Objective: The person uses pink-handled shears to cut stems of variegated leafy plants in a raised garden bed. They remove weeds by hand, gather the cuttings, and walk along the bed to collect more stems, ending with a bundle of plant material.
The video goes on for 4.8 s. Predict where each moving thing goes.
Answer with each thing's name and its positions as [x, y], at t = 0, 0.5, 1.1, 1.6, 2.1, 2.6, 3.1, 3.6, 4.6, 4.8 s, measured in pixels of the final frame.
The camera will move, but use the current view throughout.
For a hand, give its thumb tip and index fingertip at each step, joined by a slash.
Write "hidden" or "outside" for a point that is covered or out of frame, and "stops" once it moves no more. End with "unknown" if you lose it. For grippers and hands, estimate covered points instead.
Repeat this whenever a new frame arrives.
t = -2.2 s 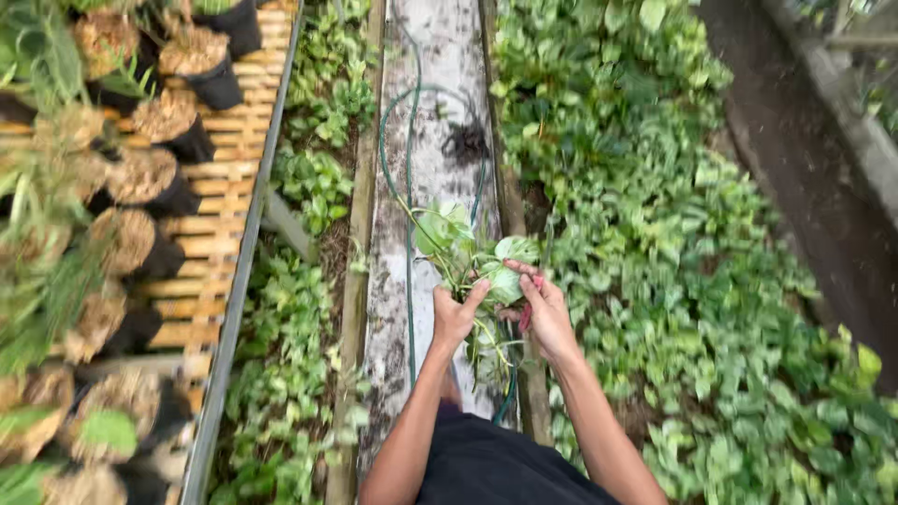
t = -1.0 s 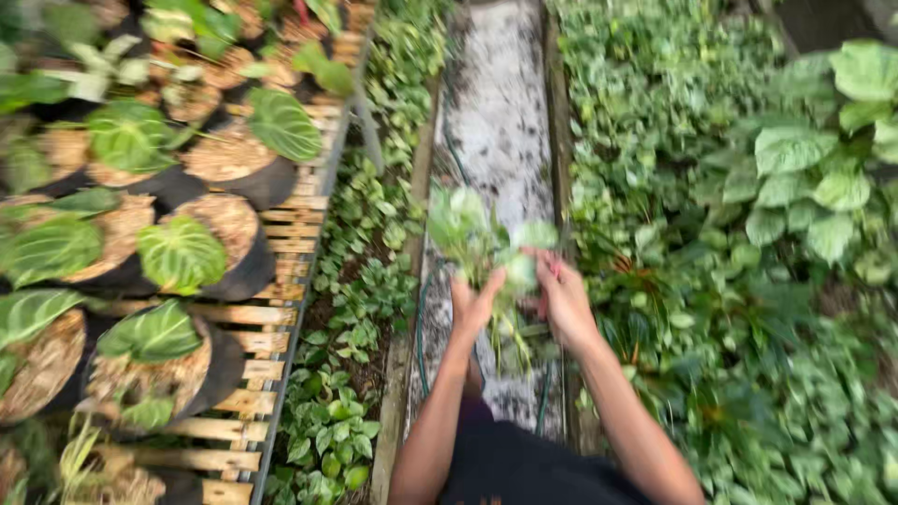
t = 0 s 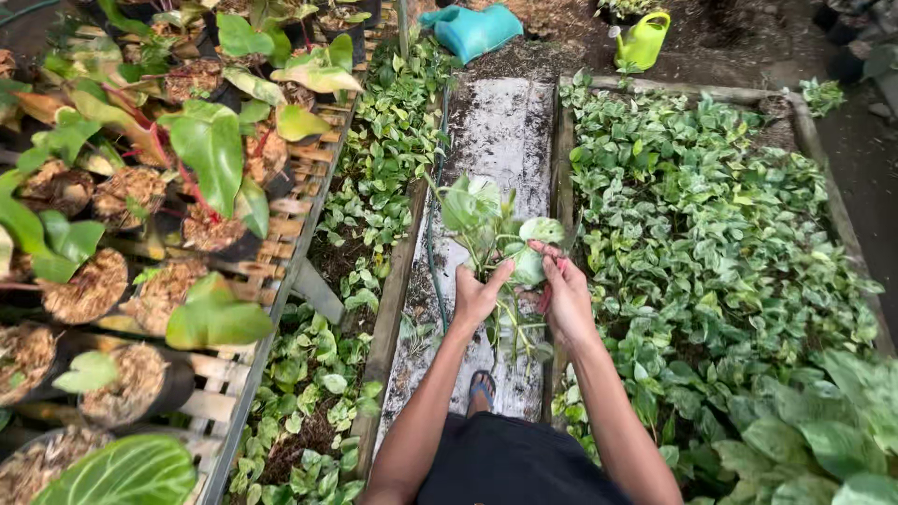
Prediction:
bundle of variegated leafy cuttings: [495, 243] [515, 170] [531, 98] [547, 48] [558, 12] outside outside outside [778, 1] outside
pink-handled knife: [557, 272] [576, 121] outside outside outside outside outside outside outside outside
left hand: [509, 268]/[508, 261] [538, 112]/[535, 112] outside outside outside outside outside outside outside outside
right hand: [548, 260]/[532, 247] [568, 108]/[557, 102] outside outside outside outside outside outside outside outside

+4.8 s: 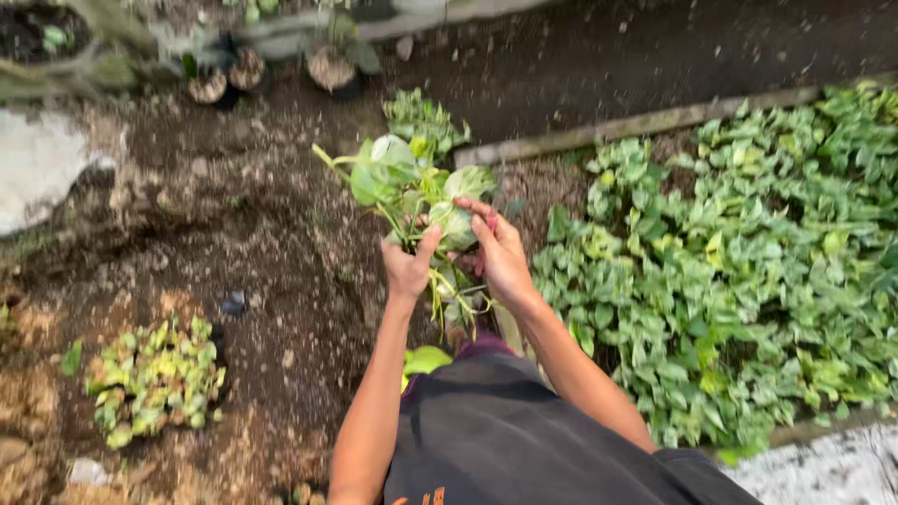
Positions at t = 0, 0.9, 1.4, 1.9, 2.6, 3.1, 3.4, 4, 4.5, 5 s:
bundle of variegated leafy cuttings: [417, 194] [438, 98] [433, 122] [415, 119] stops
pink-handled knife: [491, 222] [467, 9] [508, 4] [475, 40] outside outside outside outside outside outside
left hand: [436, 226]/[434, 221] [428, 17]/[426, 23] [410, 1]/[393, 12] [348, 37]/[351, 48] [370, 14]/[371, 15] outside outside outside outside outside
right hand: [476, 215]/[459, 201] [455, 10]/[447, 12] outside [472, 30]/[463, 39] outside outside outside outside outside outside

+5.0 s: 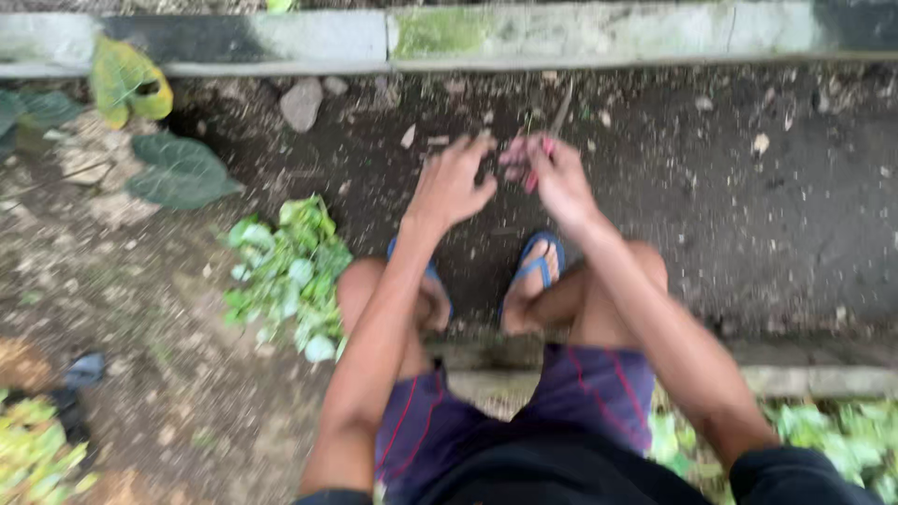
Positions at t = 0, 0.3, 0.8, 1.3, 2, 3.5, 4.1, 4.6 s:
pink-handled knife: [549, 143] [576, 159] [504, 196] [537, 197] [542, 191] [530, 205] [517, 206] [547, 195]
single variegated vine cutting: hidden hidden hidden hidden hidden [266, 266] [207, 303] [336, 245]
left hand: [487, 168]/[484, 130] [496, 186]/[487, 156] [458, 186]/[453, 169] [286, 276]/[269, 268] [275, 290]/[265, 283] [290, 297]/[288, 295] [240, 317]/[238, 310] [256, 226]/[273, 211]
right hand: [532, 131]/[514, 139] [549, 162]/[521, 169] [488, 193]/[472, 200] [522, 196]/[509, 198] [523, 190]/[509, 191] [513, 208]/[503, 205] [498, 210]/[488, 208] [527, 192]/[515, 189]

